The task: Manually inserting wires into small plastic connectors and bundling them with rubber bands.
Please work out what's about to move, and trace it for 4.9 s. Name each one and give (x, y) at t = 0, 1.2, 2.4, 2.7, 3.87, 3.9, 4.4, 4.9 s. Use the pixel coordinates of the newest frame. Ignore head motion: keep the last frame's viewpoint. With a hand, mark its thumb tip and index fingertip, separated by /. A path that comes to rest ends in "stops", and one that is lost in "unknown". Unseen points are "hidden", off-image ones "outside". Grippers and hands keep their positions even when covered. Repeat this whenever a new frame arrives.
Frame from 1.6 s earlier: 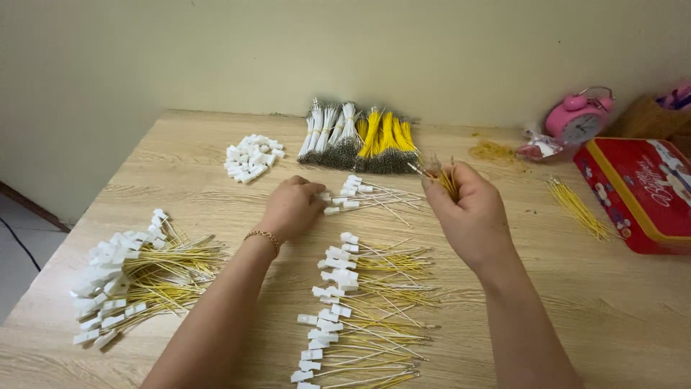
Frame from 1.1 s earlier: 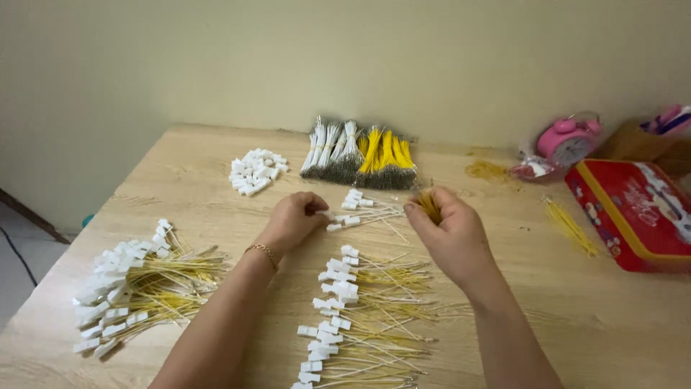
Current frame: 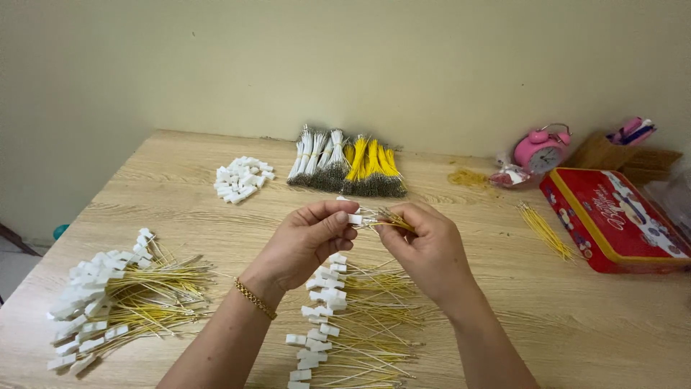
bunch of yellow wires: (397, 221) (383, 225) (400, 208) (392, 213) (401, 209) (398, 212) (395, 218) (394, 217)
white connector with wire: hidden hidden (329, 220) (355, 213) (363, 222) (364, 222) (362, 219) (361, 216)
left hand: (343, 214)/(353, 205) (352, 225)/(357, 219) (333, 210)/(330, 204) (355, 213)/(358, 206) (365, 217)/(369, 218) (364, 217)/(368, 218) (357, 211)/(360, 211) (348, 207)/(355, 207)
right hand: (377, 229)/(376, 227) (382, 239)/(378, 242) (389, 217)/(389, 215) (381, 221)/(381, 219) (383, 212)/(381, 212) (380, 216)/(379, 213) (381, 224)/(375, 219) (379, 226)/(376, 226)

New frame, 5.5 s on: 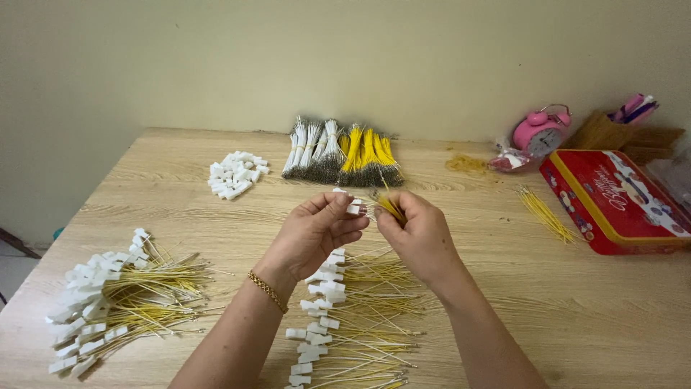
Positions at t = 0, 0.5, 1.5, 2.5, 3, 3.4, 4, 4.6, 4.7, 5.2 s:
bunch of yellow wires: (391, 207) (388, 207) (389, 210) (392, 196) (363, 218) (410, 224) (403, 206) (388, 217) (385, 215) (393, 213)
white connector with wire: (353, 209) (353, 207) (355, 211) (357, 219) (334, 251) (334, 251) (334, 251) hidden hidden hidden
white connector with wire: hidden hidden hidden hidden hidden (316, 216) (305, 200) (360, 215) stops
left hand: (339, 195)/(347, 199) (338, 198)/(347, 199) (343, 198)/(350, 202) (353, 212)/(349, 212) (321, 176)/(343, 175) (320, 204)/(319, 195) (309, 205)/(310, 196) (356, 216)/(361, 214) (356, 216)/(362, 215) (350, 210)/(356, 212)
right hand: (379, 219)/(377, 214) (380, 219)/(376, 215) (380, 223)/(379, 220) (391, 210)/(380, 213) (370, 232)/(365, 234) (398, 197)/(390, 205) (386, 218)/(387, 213) (370, 227)/(371, 223) (370, 221)/(372, 222) (376, 222)/(374, 214)

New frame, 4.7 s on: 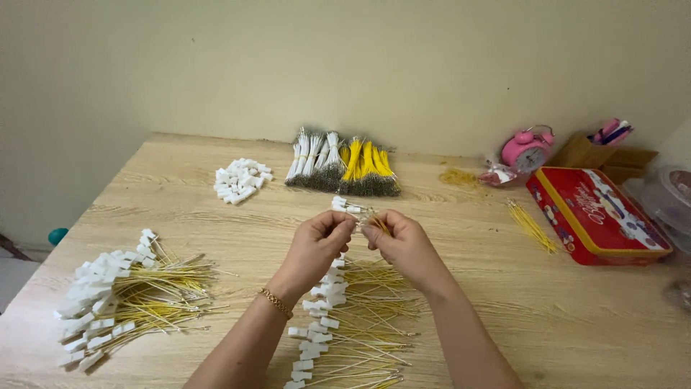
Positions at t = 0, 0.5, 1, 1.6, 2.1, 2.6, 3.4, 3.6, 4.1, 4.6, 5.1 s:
bunch of yellow wires: (379, 224) (387, 222) (384, 224) (379, 228) (372, 227) (434, 196) (405, 212) (400, 210) (400, 218) stops
white connector with wire: hidden hidden hidden hidden hidden (327, 226) (328, 219) (324, 221) (322, 208) (349, 218) (360, 221)
left hand: (351, 224)/(356, 223) (345, 218)/(350, 221) (344, 219)/(352, 218) (347, 223)/(354, 222) (349, 224)/(352, 226) (342, 268)/(342, 253) (329, 226)/(331, 219) (324, 226)/(323, 220) (331, 218)/(329, 204) (350, 214)/(355, 203) (350, 214)/(360, 206)
right hand: (365, 229)/(366, 230) (371, 230)/(369, 223) (371, 237)/(370, 233) (374, 238)/(370, 240) (365, 236)/(367, 240) (422, 196)/(413, 204) (389, 220)/(387, 213) (387, 221)/(382, 216) (377, 222)/(374, 217) (371, 230)/(374, 225) (375, 228)/(377, 221)

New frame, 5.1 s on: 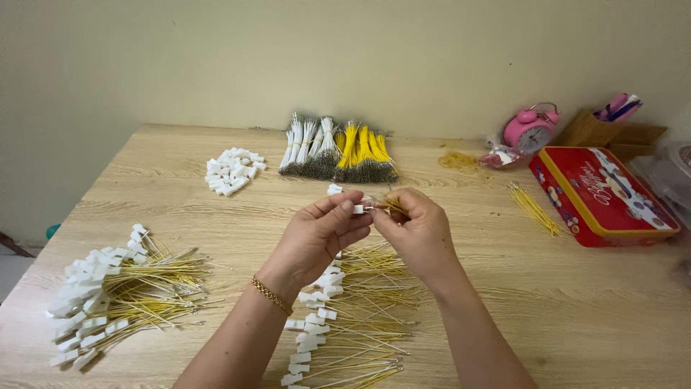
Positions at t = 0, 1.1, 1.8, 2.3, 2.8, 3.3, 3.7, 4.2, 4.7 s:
bunch of yellow wires: (394, 207) (375, 207) (406, 192) (394, 202) (390, 204) (391, 204) (387, 206) stops
white connector with wire: hidden hidden (329, 217) (349, 196) (352, 207) (349, 209) (353, 215) stops
left hand: (346, 203)/(357, 194) (349, 211)/(350, 209) (336, 233)/(323, 214) (343, 202)/(352, 193) (353, 208)/(357, 210) (345, 204)/(355, 203) (346, 208)/(353, 211) stops
right hand: (373, 216)/(375, 209) (380, 220)/(374, 228) (399, 195)/(393, 195) (379, 211)/(379, 212) (374, 213)/(375, 214) (375, 215)/(373, 213) (375, 218)/(378, 217) (377, 221)/(376, 223) (375, 220)/(372, 222)

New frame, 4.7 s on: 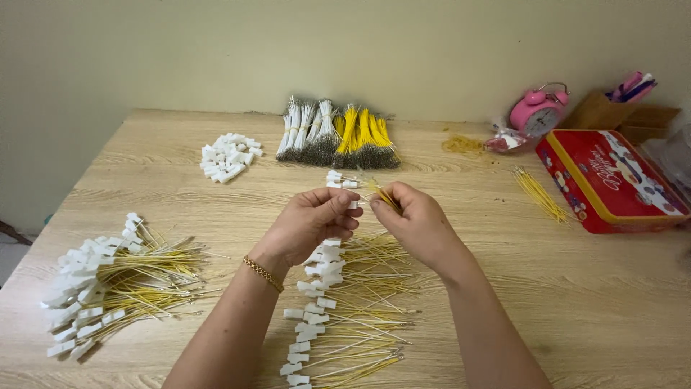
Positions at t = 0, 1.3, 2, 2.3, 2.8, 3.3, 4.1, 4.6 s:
bunch of yellow wires: (387, 199) (421, 169) (380, 188) (387, 184) (382, 197) (383, 201) (378, 200) (377, 198)
white connector with wire: (353, 204) (353, 264) stops
white connector with wire: hidden (329, 184) (330, 187) (337, 182) (350, 198) (348, 201) (352, 202) (354, 202)
left hand: (344, 193)/(354, 198) (324, 188)/(325, 180) (329, 194)/(327, 187) (330, 192)/(327, 180) (343, 198)/(343, 189) stops
right hand: (376, 209)/(373, 211) (417, 173)/(419, 171) (369, 194)/(365, 193) (375, 192)/(371, 192) (372, 207)/(368, 205) (372, 214)/(373, 215) (370, 207)/(369, 213) (364, 207)/(366, 216)

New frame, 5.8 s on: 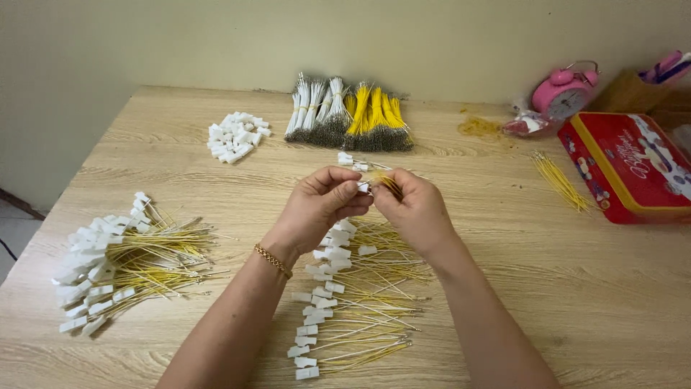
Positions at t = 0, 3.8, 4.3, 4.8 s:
bunch of yellow wires: (388, 183) (468, 237) stops
right hand: (377, 194)/(372, 192) (468, 237)/(467, 216) unknown

